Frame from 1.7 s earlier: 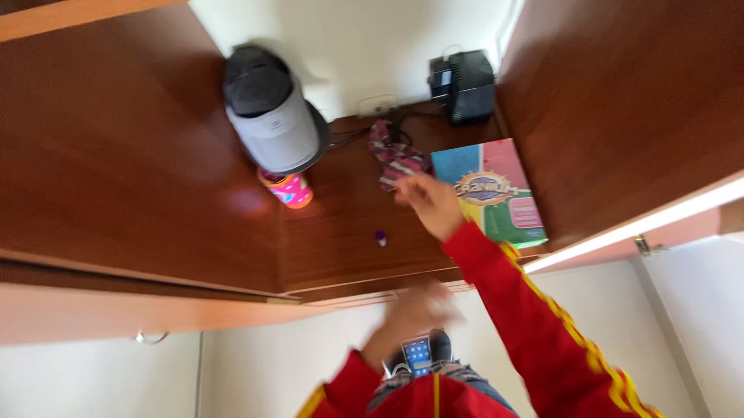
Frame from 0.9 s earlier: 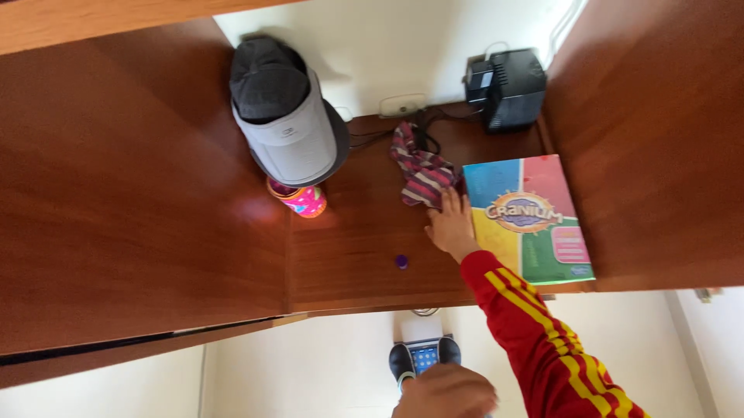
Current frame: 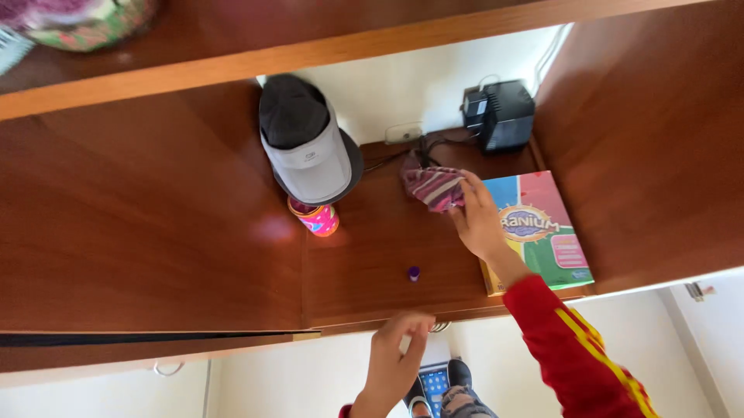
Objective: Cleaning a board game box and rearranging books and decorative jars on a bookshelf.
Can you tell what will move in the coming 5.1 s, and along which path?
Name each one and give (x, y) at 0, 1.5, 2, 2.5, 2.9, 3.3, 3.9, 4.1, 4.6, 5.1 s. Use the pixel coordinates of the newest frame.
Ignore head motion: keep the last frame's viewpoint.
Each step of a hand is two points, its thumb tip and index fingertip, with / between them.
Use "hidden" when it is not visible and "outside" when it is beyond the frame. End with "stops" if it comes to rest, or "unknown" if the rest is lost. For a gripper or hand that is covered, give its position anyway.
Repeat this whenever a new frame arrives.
pink and purple striped cloth: (434, 186) (548, 329) (531, 340) (542, 333) (579, 365) (531, 367) (479, 337) (476, 327) (542, 319) (550, 312)
glue stick with purple cap: (414, 274) (414, 274) (414, 274) (414, 274) (414, 274) (407, 272) (348, 272) (326, 272) stops
left hand: (426, 332)/(431, 324) (486, 328)/(507, 295) (445, 305)/(456, 307) (477, 320)/(488, 312) (446, 281)/(436, 250) (404, 274)/(405, 263) (358, 275)/(346, 254) (402, 304)/(394, 291) (511, 309)/(513, 292) (494, 292)/(489, 287)
right hand: (454, 212)/(461, 180) (617, 332)/(556, 326) (633, 361)/(578, 339) (663, 357)/(564, 325) outside/(573, 342) outside/(554, 413) (554, 319)/(498, 328) (537, 311)/(498, 306) (583, 317)/(550, 306) (608, 300)/(600, 322)

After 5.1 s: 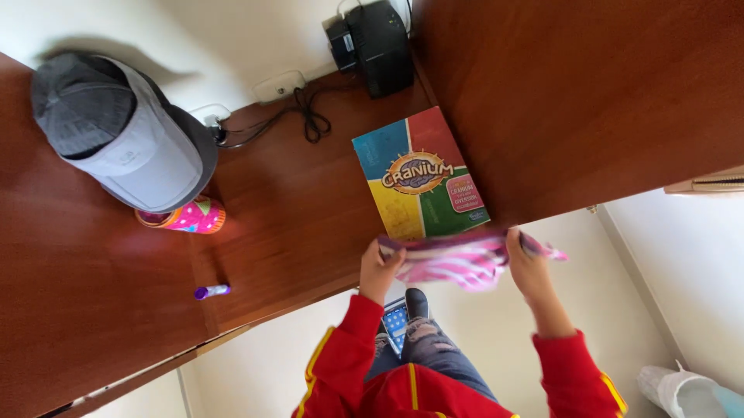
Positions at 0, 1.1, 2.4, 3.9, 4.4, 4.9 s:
pink and purple striped cloth: (459, 260) (354, 251) (364, 226) (337, 142) (353, 215) (305, 177)
Cranium board game box: (420, 176) (341, 202) (304, 196) (309, 189) (293, 183) (294, 186)
left hand: (404, 252)/(399, 247) (312, 261)/(280, 250) (321, 252)/(280, 246) (332, 261)/(291, 245) (337, 263)/(289, 245) (344, 262)/(290, 244)
right hand: (512, 233)/(510, 254) (386, 263)/(398, 251) (376, 266)/(348, 234) (311, 169)/(300, 146) (353, 247)/(342, 239) (309, 203)/(298, 193)

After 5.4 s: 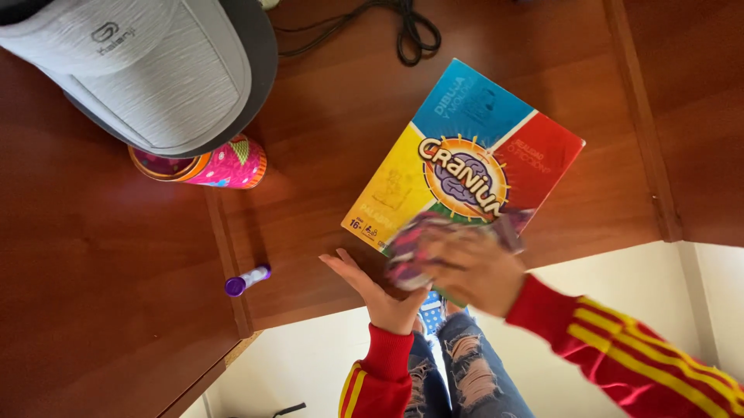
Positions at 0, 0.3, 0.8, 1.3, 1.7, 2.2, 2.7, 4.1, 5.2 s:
pink and purple striped cloth: (428, 244) (512, 150) (557, 136) (481, 271) (523, 333) (414, 276) (402, 215) (555, 209) (555, 209)
Cranium board game box: (463, 180) (463, 181) (453, 185) (445, 183) (463, 191) (406, 208) (432, 241) (425, 263) (486, 333)
left hand: (428, 277)/(326, 255) (430, 280)/(380, 238) (460, 324)/(458, 272) (442, 286)/(460, 269) (476, 306)/(470, 273) (330, 290)/(327, 280) (371, 336)/(381, 320) (367, 358)/(373, 332) outside
right hand: (439, 289)/(419, 264) (523, 175)/(492, 161) (576, 144)/(585, 123) (480, 278)/(496, 254) (547, 359)/(535, 333) (455, 347)/(438, 306) (401, 262)/(382, 245) (507, 267)/(527, 213) (542, 361)/(527, 335)

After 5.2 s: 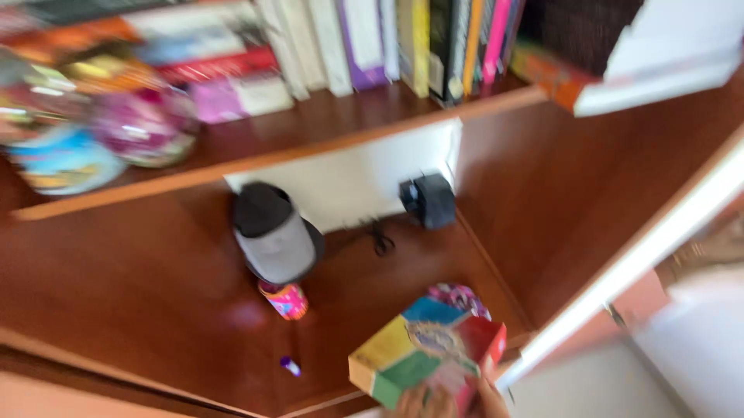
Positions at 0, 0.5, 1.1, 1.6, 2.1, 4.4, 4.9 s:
Cranium board game box: (430, 354) (404, 296) (295, 61) outside outside hidden hidden

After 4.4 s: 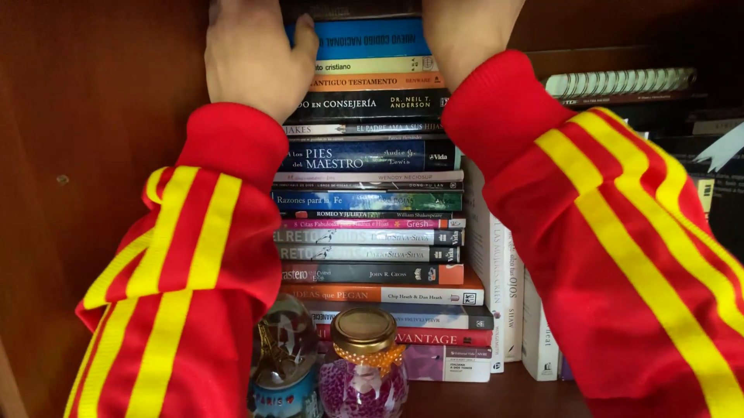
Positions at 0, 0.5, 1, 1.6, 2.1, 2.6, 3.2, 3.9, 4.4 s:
snow globe with blue base: (282, 360) (282, 360) (282, 360) (282, 360) (282, 360) (282, 360) (282, 360) (314, 375) (308, 380)
purple bead jar with gold lid: (364, 369) (364, 369) (364, 369) (364, 369) (364, 369) (364, 369) (364, 369) (374, 412) (372, 409)
left hand: (303, 20)/(280, 2) (337, 30)/outside (365, 83)/(339, 27) outside outside unknown
right hand: outside/(459, 12) (409, 6)/(424, 9) (393, 68)/(426, 30) outside outside outside outside outside/(400, 344) outside/(392, 350)

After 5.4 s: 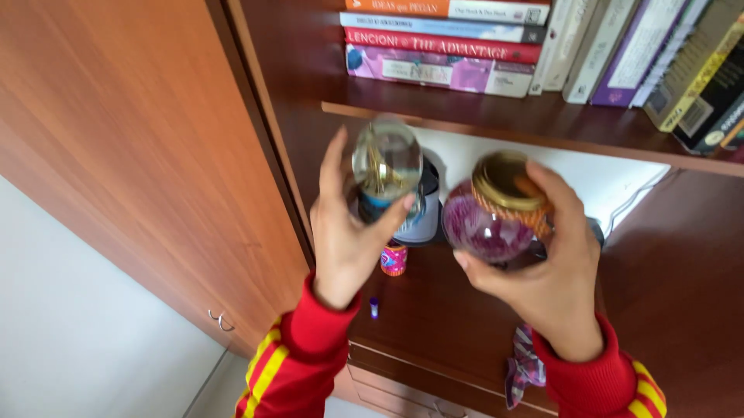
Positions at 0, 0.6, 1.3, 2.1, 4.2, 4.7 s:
snow globe with blue base: (387, 172) (462, 296) (465, 301) (535, 276) (577, 341) (577, 341)
purple bead jar with gold lid: (494, 211) (533, 327) (494, 290) (549, 273) (605, 351) (605, 351)
left hand: (412, 197)/(342, 128) (457, 314)/(419, 249) (461, 330)/(453, 298) (528, 305)/(526, 277) unknown
right hand: (459, 252)/(532, 163) (487, 344)/(543, 290) (478, 334)/(504, 306) (533, 318)/(566, 308) unknown

